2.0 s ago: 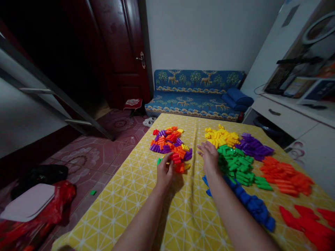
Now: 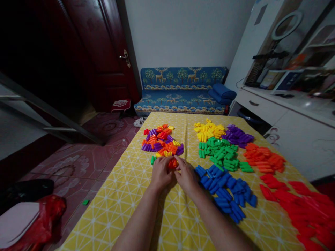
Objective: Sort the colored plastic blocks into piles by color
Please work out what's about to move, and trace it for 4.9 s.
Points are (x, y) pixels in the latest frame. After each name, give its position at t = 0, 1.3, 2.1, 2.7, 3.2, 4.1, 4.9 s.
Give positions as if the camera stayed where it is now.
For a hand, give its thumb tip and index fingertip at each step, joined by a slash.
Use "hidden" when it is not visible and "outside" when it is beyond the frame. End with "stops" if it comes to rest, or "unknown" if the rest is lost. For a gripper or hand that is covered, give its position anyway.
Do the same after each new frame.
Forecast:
orange plastic block: (173, 164) hidden (247, 158) (245, 158) hidden hidden hidden
yellow plastic block: (179, 162) (179, 162) (179, 162) (179, 162) (178, 165) (174, 163) (176, 174)
left hand: (170, 171)/(175, 158) (173, 162)/(176, 160) (171, 162)/(174, 160) (158, 159)/(159, 154) (170, 166)/(169, 150) (169, 162)/(172, 158) (166, 160)/(170, 157)

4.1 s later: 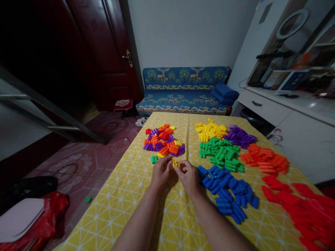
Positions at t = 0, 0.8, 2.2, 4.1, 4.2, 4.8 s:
yellow plastic block: (175, 163) (177, 174) (179, 164) hidden hidden hidden
right hand: (175, 166)/(178, 166) (179, 167)/(179, 161) (178, 168)/(179, 164) (251, 157)/(259, 166) (252, 161)/(260, 169) (185, 171)/(184, 161)

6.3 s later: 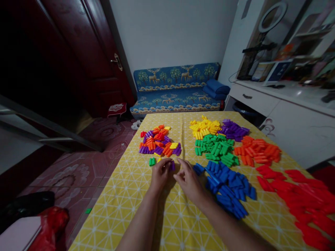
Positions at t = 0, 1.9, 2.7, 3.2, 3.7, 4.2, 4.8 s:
purple plastic block: (172, 166) (186, 164) (184, 163) (211, 145) (239, 130) hidden hidden
purple plastic block: (178, 149) (178, 149) (177, 153) stops
left hand: (171, 164)/(173, 160) (174, 149)/(176, 140) (179, 162)/(180, 162) (171, 159)/(177, 156) stops
right hand: (178, 173)/(176, 159) (184, 164)/(184, 159) (184, 164)/(184, 160) (214, 143)/(215, 139) (235, 131)/(232, 128) (221, 132)/(219, 133) (222, 133)/(222, 138)

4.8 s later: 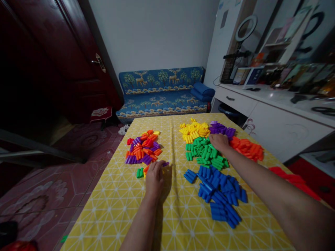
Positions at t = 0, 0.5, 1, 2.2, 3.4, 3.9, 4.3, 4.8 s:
purple plastic block: (165, 164) (165, 164) (168, 168) hidden (159, 189) stops
yellow plastic block: hidden hidden hidden (161, 173) (168, 174) (174, 153) (190, 132) hidden
orange plastic block: hidden hidden hidden (152, 171) (157, 172) (161, 167) (161, 168) (164, 170)
left hand: (160, 168)/(166, 163) (161, 166)/(166, 163) (163, 169)/(166, 164) (151, 173)/(155, 166) (153, 167)/(152, 163) (167, 175)/(168, 170) (159, 171)/(165, 170) (159, 170)/(160, 164)

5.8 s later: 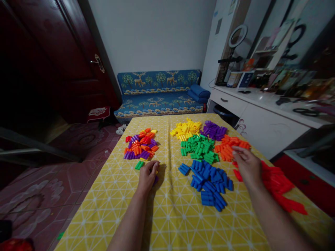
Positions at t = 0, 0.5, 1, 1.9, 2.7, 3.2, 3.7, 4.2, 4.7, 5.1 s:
orange plastic block: (236, 153) (248, 161) hidden hidden hidden hidden hidden hidden hidden hidden
bunch of mixed-color blocks: (141, 144) (141, 144) (141, 144) (141, 145) (147, 153) (148, 158) (148, 158) (150, 156) (153, 159) (153, 160)
left hand: (158, 163)/(160, 164) (158, 163)/(160, 164) (158, 163)/(160, 164) (140, 151)/(132, 144) (151, 167)/(151, 159) (141, 149)/(138, 144) (139, 136)/(136, 136) (148, 147)/(148, 146) (159, 133)/(155, 127) (161, 137)/(159, 134)
right hand: (232, 152)/(231, 148) (252, 159)/(251, 157) unknown

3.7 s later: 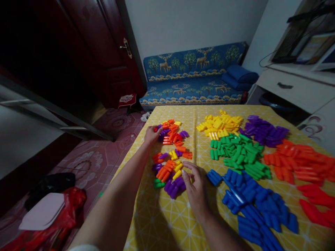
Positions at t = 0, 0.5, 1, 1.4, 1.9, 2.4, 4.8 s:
bunch of mixed-color blocks: (171, 156) (173, 155) (175, 155) (175, 156) (174, 162) (172, 160) (168, 158)
purple plastic block: hidden hidden hidden hidden (179, 187) (182, 186) (270, 139)
left hand: (162, 128)/(159, 127) (170, 142)/(171, 140) (183, 126)/(179, 119) (186, 131)/(183, 127) (179, 156)/(184, 151) (188, 203)/(187, 178) (196, 186)/(197, 170)
right hand: (186, 170)/(183, 165) (185, 171)/(183, 165) (185, 171)/(183, 166) (186, 169)/(184, 163) (189, 168)/(194, 155) (192, 168)/(194, 158) (262, 137)/(268, 137)

